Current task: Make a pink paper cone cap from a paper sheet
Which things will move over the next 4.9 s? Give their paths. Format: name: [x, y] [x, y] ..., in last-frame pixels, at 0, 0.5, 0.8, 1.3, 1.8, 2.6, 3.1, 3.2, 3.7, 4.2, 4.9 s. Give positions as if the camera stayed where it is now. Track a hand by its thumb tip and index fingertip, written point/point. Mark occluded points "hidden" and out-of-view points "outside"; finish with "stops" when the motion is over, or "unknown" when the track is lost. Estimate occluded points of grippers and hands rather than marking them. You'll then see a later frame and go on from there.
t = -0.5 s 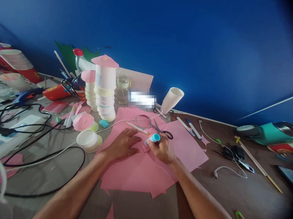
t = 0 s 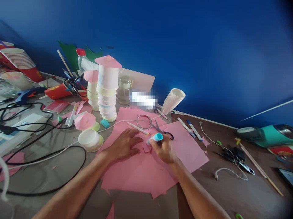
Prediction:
white and blue glue stick: [155, 139] [167, 130] [164, 128] [160, 126] [146, 137] [145, 135] [143, 134] [145, 135] [145, 136] [143, 134] [153, 131]
left hand: [138, 150]/[143, 142] [138, 151]/[143, 142] [139, 146]/[142, 136] [138, 140]/[142, 138] [143, 140]/[141, 137] [136, 133]/[134, 136] [136, 133]/[134, 134] [136, 133]/[134, 136] [136, 133]/[134, 135] [136, 132]/[135, 134] [138, 134]/[137, 128]
right hand: [151, 138]/[151, 142] [164, 132]/[159, 127] [158, 135]/[161, 121] [156, 134]/[152, 126] [145, 148]/[137, 151] [149, 141]/[148, 135] [148, 140]/[146, 135] [150, 141]/[148, 137] [149, 144]/[149, 136] [149, 141]/[148, 134] [154, 136]/[152, 131]

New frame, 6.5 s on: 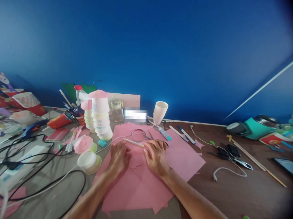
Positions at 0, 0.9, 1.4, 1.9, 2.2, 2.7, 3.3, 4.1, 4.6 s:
pink paper circle: [136, 158] [138, 151] [137, 154] [138, 150] [138, 149] [136, 154] stops
left hand: [127, 153]/[129, 152] [136, 149]/[134, 150] [137, 152]/[131, 153] unknown
right hand: [147, 149]/[144, 146] [147, 147]/[145, 149] [145, 149]/[143, 151] [146, 147]/[145, 150] [145, 148]/[145, 150] [144, 150]/[142, 149] [146, 148]/[145, 153] stops

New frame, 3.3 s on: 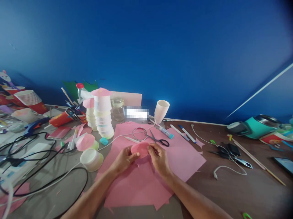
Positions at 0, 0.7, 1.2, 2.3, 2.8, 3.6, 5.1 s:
right hand: [148, 146]/[147, 151] [147, 147]/[144, 150] [147, 147]/[145, 152] [146, 149]/[143, 152] [147, 145]/[147, 145] [146, 149]/[146, 140] [147, 145]/[144, 145]

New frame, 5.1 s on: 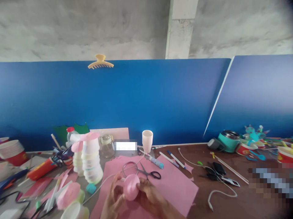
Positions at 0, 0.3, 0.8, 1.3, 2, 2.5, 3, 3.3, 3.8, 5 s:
white and blue glue stick: [157, 162] [157, 162] [157, 162] [157, 162] [157, 165] [153, 161] [139, 186] [140, 185] [140, 185] [133, 195]
pink paper circle: [131, 187] [130, 193] [130, 192] [136, 189] [121, 191] [124, 194] [125, 195] [123, 192] [119, 200] [120, 201]
left hand: [123, 190]/[120, 173] [130, 197]/[128, 182] [123, 193]/[121, 180] [128, 195]/[124, 178] [124, 185]/[124, 182] [121, 182]/[128, 185] [121, 183]/[126, 183] [123, 183]/[126, 179] [124, 195]/[124, 183] [132, 199]/[131, 195]
right hand: [137, 183]/[135, 185] [134, 186]/[131, 191] [134, 188]/[134, 185] [137, 184]/[136, 177] [151, 168]/[149, 162] [156, 161]/[154, 161] [143, 174]/[142, 185] [145, 173]/[141, 180] [145, 173]/[142, 180] [138, 185]/[136, 187]

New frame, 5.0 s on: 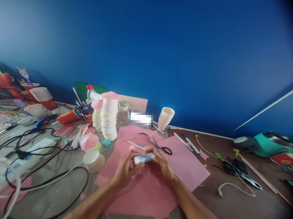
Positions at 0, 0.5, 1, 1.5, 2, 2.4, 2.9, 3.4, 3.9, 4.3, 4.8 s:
white and blue glue stick: [143, 159] [143, 159] [143, 159] [142, 159] [142, 159] [142, 160] [141, 158] [150, 152] [155, 148] [153, 154] [151, 157]
pink paper circle: [131, 160] [132, 160] [131, 161] [130, 161] [131, 162] [131, 162] [130, 163] [132, 156] [133, 154] [135, 163] [137, 165]
left hand: [143, 162]/[142, 158] [142, 161]/[140, 159] [142, 161]/[140, 159] [142, 160]/[140, 159] [141, 160]/[140, 158] [142, 161]/[140, 159] [142, 159]/[139, 158] [140, 161]/[136, 144] [132, 151]/[131, 144] [135, 154]/[138, 155] [137, 156]/[141, 157]
right hand: [153, 153]/[148, 154] [153, 149]/[147, 160] [151, 148]/[148, 161] [150, 149]/[147, 163] [150, 149]/[146, 162] [150, 148]/[147, 165] [151, 148]/[146, 161] [156, 154]/[153, 152] [160, 147]/[156, 144] [155, 151]/[155, 158] [150, 153]/[148, 160]

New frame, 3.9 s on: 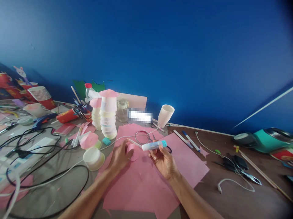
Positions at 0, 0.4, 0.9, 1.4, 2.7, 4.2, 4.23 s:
white and blue glue stick: [154, 145] [152, 152] [151, 155] [147, 159] [146, 160] [153, 152] [152, 154]
pink paper circle: [133, 152] [135, 160] [137, 163] [139, 162] [140, 160] [141, 157] [141, 157]
left hand: [132, 149]/[131, 142] [135, 152]/[138, 153] [137, 154]/[141, 155] [137, 155]/[142, 152] [133, 166]/[139, 169] [138, 165]/[140, 166] [138, 165]/[141, 166]
right hand: [160, 145]/[155, 142] [155, 149]/[155, 156] [150, 151]/[147, 158] [146, 158]/[144, 159] [144, 162]/[143, 161] [153, 152]/[150, 153] [153, 153]/[150, 154]

